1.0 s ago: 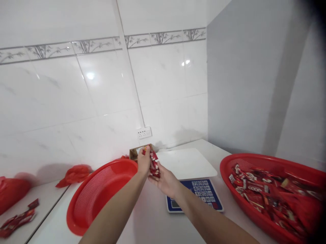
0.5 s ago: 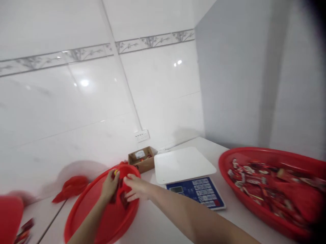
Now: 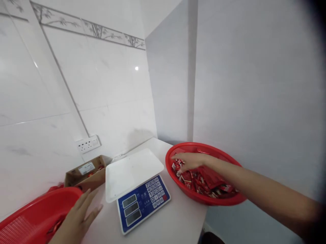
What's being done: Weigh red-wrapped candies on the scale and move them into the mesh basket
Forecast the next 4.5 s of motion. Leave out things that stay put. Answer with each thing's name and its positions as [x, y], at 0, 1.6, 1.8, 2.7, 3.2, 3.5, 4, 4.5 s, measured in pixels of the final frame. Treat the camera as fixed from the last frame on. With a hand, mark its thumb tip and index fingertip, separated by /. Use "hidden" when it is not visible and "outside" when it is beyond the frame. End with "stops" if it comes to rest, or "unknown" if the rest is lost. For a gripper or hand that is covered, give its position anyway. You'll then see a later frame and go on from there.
small dark red candy: hidden hidden hidden [132, 180] [119, 192] [130, 175] [132, 185] [132, 185]
dark red candy packet with white lettering: hidden hidden hidden hidden hidden [132, 174] [124, 176] [124, 176]
small red and white candy: hidden hidden hidden [129, 171] [112, 185] [92, 207] [87, 223] [129, 218]
flat red candy packet: hidden hidden hidden [133, 184] [119, 195] [103, 218] [95, 241] outside
left hand: [94, 208]/[98, 193] [136, 199]/[136, 188] [136, 202]/[137, 192] [135, 174]/[132, 169] [117, 182]/[119, 180] [100, 204]/[103, 202] [95, 222]/[101, 219] [132, 225]/[136, 216]
right hand: [181, 173]/[171, 159] [189, 186]/[179, 175] [189, 183]/[181, 178] [131, 181]/[133, 176] [123, 169]/[125, 177] [131, 158]/[134, 160] [130, 167]/[130, 159] [128, 210]/[128, 215]

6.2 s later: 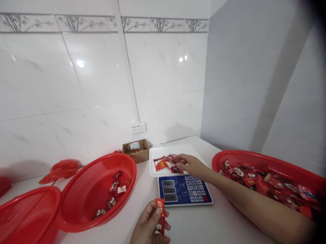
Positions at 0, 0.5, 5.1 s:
small bright red candy: [160, 207] [184, 235] [224, 214]
small crimson candy: [159, 226] [172, 239] [213, 203]
left hand: [163, 205]/[163, 204] [187, 241]/[180, 239] [89, 179]/[87, 170]
right hand: [176, 164]/[173, 160] [186, 236]/[184, 240] [209, 195]/[208, 193]

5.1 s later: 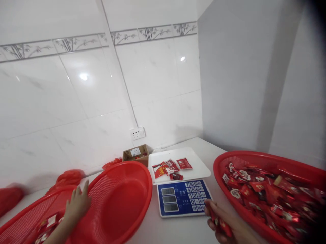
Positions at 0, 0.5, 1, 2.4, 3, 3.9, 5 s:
red and yellow candy packet: [159, 171] [161, 168] [164, 169] hidden [123, 194] stops
small dark red candy: [176, 176] [176, 176] [176, 176] [176, 176] [176, 163] hidden [106, 215]
dark red candy packet with white lettering: [172, 165] [172, 165] [173, 165] hidden hidden hidden [118, 204]
small red and white candy: [170, 171] [170, 171] [170, 171] [170, 171] [171, 160] hidden hidden
flat red candy packet: [184, 163] [184, 163] [184, 163] [184, 163] [184, 161] [132, 196] [132, 196]
small bright red candy: [223, 227] [209, 178] [207, 169] [206, 166] [205, 166] [206, 167] [171, 170]
small crimson candy: [211, 214] hidden hidden hidden hidden hidden [176, 162]
left hand: [88, 191]/[86, 181] [175, 174]/[169, 161] [175, 168]/[173, 164] [155, 169]/[151, 165] [186, 165]/[182, 162] [136, 212]/[134, 188] unknown
right hand: [206, 206]/[206, 203] [204, 178]/[201, 176] [203, 171]/[202, 169] [202, 165]/[200, 163] [202, 166]/[199, 163] [202, 167]/[200, 164] [176, 153]/[176, 153]

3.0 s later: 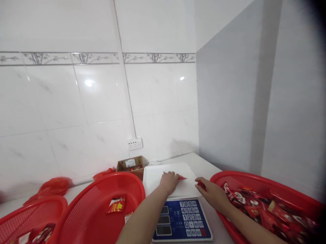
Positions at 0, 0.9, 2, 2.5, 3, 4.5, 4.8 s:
small dark red candy: [172, 179] hidden [93, 234] stops
flat red candy packet: [180, 178] [123, 213] [123, 213] [123, 213] [123, 213] [123, 213] hidden
small bright red candy: [201, 184] [202, 186] [166, 186] stops
left hand: [181, 182]/[178, 179] [127, 232]/[126, 204] unknown
right hand: [198, 184]/[195, 181] [198, 185]/[196, 182] [173, 168]/[172, 168] [246, 232]/[228, 210] unknown

